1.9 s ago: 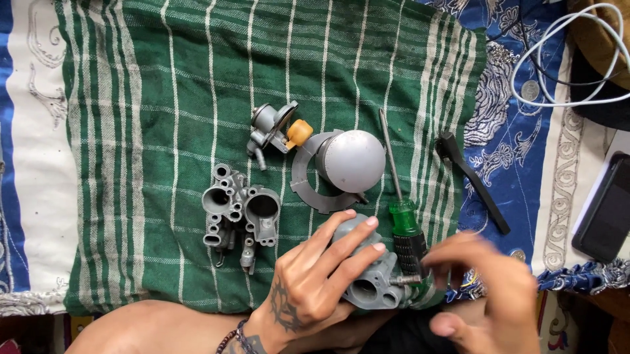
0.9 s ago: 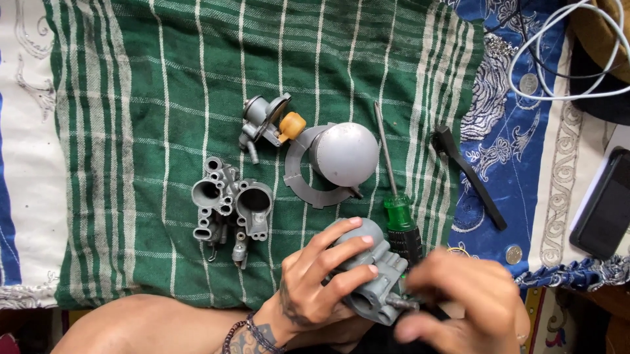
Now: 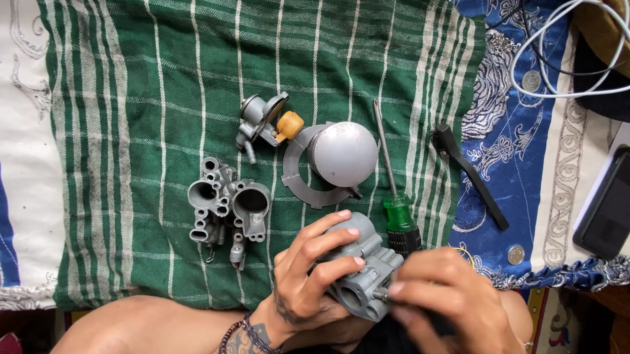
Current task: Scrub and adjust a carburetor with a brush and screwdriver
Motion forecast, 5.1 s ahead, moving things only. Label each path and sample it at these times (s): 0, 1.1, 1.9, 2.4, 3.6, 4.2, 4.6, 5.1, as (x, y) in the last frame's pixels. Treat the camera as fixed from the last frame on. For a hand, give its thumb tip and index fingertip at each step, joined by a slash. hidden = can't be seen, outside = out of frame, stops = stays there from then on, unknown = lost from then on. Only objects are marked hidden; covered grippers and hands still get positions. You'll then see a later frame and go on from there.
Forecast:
grey carburetor body with brass jet: (364, 270) (364, 272) (363, 268) (337, 257) (332, 253) (332, 253) (336, 254) (331, 248)
metal adjustment screw with spring: (386, 294) (394, 298) (457, 219) (370, 185) (370, 183) (403, 158) (424, 143) (415, 161)
short dark screw: (354, 193) (354, 193) (354, 193) (354, 193) (354, 193) (353, 185) (378, 166) (404, 147)
left hand: (360, 283)/(357, 260) (363, 285)/(357, 262) (373, 288)/(356, 258) (346, 292)/(319, 240) (291, 275)/(323, 233) (293, 279)/(325, 236) (296, 280)/(328, 238) (315, 269)/(322, 236)
right hand: (391, 306)/(397, 288) (381, 333)/(398, 275) (442, 224)/(475, 214) (377, 190)/(378, 183) (384, 197)/(391, 181) (362, 191)/(367, 189) (421, 154)/(424, 149) (443, 154)/(449, 155)

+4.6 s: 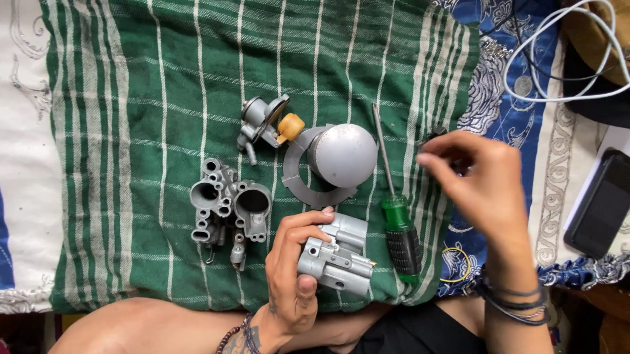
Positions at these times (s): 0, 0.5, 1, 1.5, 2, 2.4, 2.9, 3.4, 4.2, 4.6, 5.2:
grey carburetor body with brass jet: (337, 256) (332, 250) (348, 245) (319, 233) (319, 233) (319, 233) (319, 233) (319, 233) (319, 233) (341, 242) (345, 239)
metal adjustment screw with spring: (421, 147) (413, 163) (427, 168) (401, 287) (383, 293) (385, 290) (381, 287) (383, 294) (429, 158) (423, 154) (423, 154)
short dark screw: (376, 175) (411, 155) stops
left hand: (300, 282)/(329, 240) (318, 272)/(323, 238) (344, 260)/(347, 228) (400, 309)/(394, 295) (371, 298)/(368, 292) (368, 286)/(363, 268) (372, 285)/(372, 277) (377, 292)/(372, 284) (322, 265)/(325, 204) (329, 248)/(330, 209) (367, 252)/(368, 225)
right hand: (419, 157)/(421, 153) (440, 157)/(446, 158) (429, 175)/(434, 177) (402, 293)/(407, 292) (382, 301)/(388, 295) (384, 298)/(392, 292) (384, 294)/(385, 295) (382, 302)/(385, 299) (429, 169)/(435, 168) (375, 232)/(392, 219) (368, 244)/(372, 246)

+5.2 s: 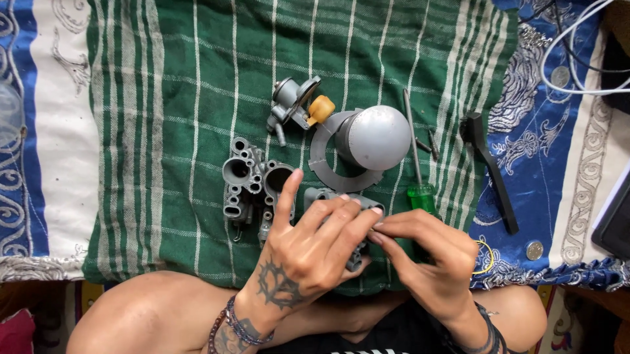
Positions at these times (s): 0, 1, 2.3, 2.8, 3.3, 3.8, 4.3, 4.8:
grey carburetor body with brass jet: (349, 221) (366, 253) (388, 233) (389, 222) (389, 218) (389, 218) (388, 218) (393, 216)
grey carburetor with float bowl: (252, 185) (252, 185) (265, 185) (308, 204) (298, 189) (285, 182) (285, 185) (315, 236)
left hand: (371, 236)/(373, 209) (377, 274)/(351, 224) (295, 193)/(254, 148) (263, 177)/(291, 184) (244, 178)/(294, 159) (227, 176)/(276, 145) (245, 173)/(287, 147) (255, 235)/(317, 174)
right hand: (373, 230)/(377, 231) (399, 228)/(429, 218) (400, 235)/(398, 190) (410, 211)/(399, 187) (413, 204)/(402, 187) stops

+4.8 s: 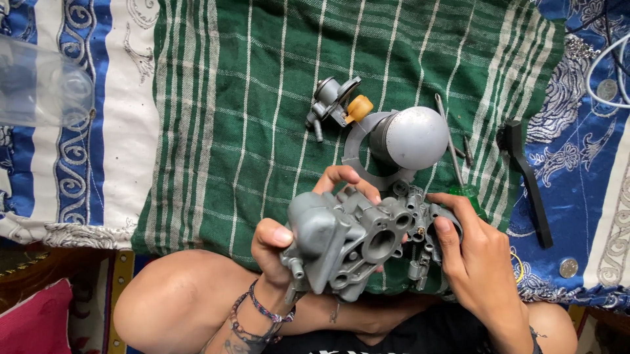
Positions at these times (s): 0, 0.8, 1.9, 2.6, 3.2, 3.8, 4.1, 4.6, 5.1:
grey carburetor body with brass jet: (421, 228) (420, 222) (416, 226) (383, 221) (376, 203) stops
grey carburetor with float bowl: (346, 241) (353, 266) (335, 193) (318, 185) (334, 194) (339, 244) (346, 261) (372, 284) (381, 297)
left hand: (290, 235)/(351, 181) (297, 267)/(367, 218) (293, 185)/(336, 153) (264, 178)/(326, 147) (276, 209)/(329, 171) (271, 228)/(338, 189) (273, 225)/(358, 208) (315, 274)/(382, 244) (327, 308)/(390, 260)
right hand: (440, 216)/(430, 200) (444, 217)/(454, 191) (448, 213)/(452, 204) (401, 198)/(394, 188) (391, 238)/(406, 235) (389, 308)/(410, 287) (411, 306)/(416, 280) (423, 331)/(445, 263) (434, 331)/(434, 279)

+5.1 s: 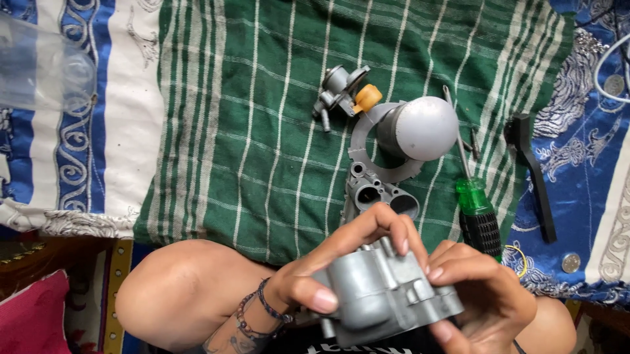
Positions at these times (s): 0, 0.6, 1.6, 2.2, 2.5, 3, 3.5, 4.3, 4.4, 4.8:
grey carburetor with float bowl: (386, 290) (390, 267) (446, 311) (404, 268) (420, 274) (436, 277) (438, 280) (428, 271) (425, 273) (417, 283)
black cleaning brush: (537, 177) (537, 177) (537, 177) (528, 163) (536, 169) (521, 310) (531, 306) (507, 322) (536, 305) (520, 295)
left hand: (334, 300)/(396, 253) (367, 290)/(381, 225) (410, 344)/(427, 298) (400, 330)/(372, 222) (404, 323)/(380, 249) (431, 332)/(407, 270) (453, 324)/(411, 281) (419, 328)/(393, 262) (462, 321)/(402, 288) outside/(401, 221)
right hand: (437, 325)/(437, 273) (443, 311)/(459, 231) (466, 349)/(506, 322) (521, 176)/(522, 182) (524, 169)/(538, 170) (448, 344)/(512, 306) (456, 319)/(524, 306) (420, 340)/(489, 308) (459, 326)/(536, 304) (469, 346)/(504, 286)

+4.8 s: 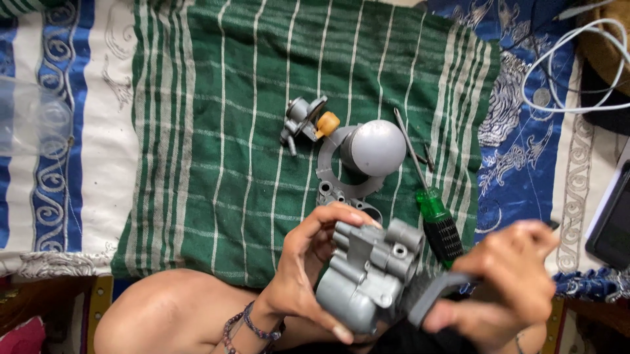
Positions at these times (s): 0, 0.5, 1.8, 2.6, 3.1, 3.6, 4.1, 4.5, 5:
grey carburetor with float bowl: (370, 275) (372, 273) (387, 248) (373, 245) (373, 247) (378, 249) (374, 249) (375, 250) (377, 254)
black cleaning brush: (463, 278) (474, 271) (443, 257) (419, 256) (410, 257) (422, 266) (412, 260) (416, 255) (401, 275)
left hand: (341, 343)/(356, 222) (351, 338)/(342, 231) (381, 268)/(372, 222) (364, 273)/(354, 224) (365, 271)/(356, 222) (367, 271)/(363, 226) (371, 273)/(356, 221) (371, 274)/(357, 222) (372, 274)/(362, 230)
right hand: (425, 330)/(455, 274) (487, 311)/(437, 255) (451, 265)/(443, 257) (432, 271)/(412, 258) (441, 270)/(415, 250) (460, 281)/(428, 261) (429, 273)/(413, 256) (435, 268)/(421, 251) (424, 275)/(409, 268)

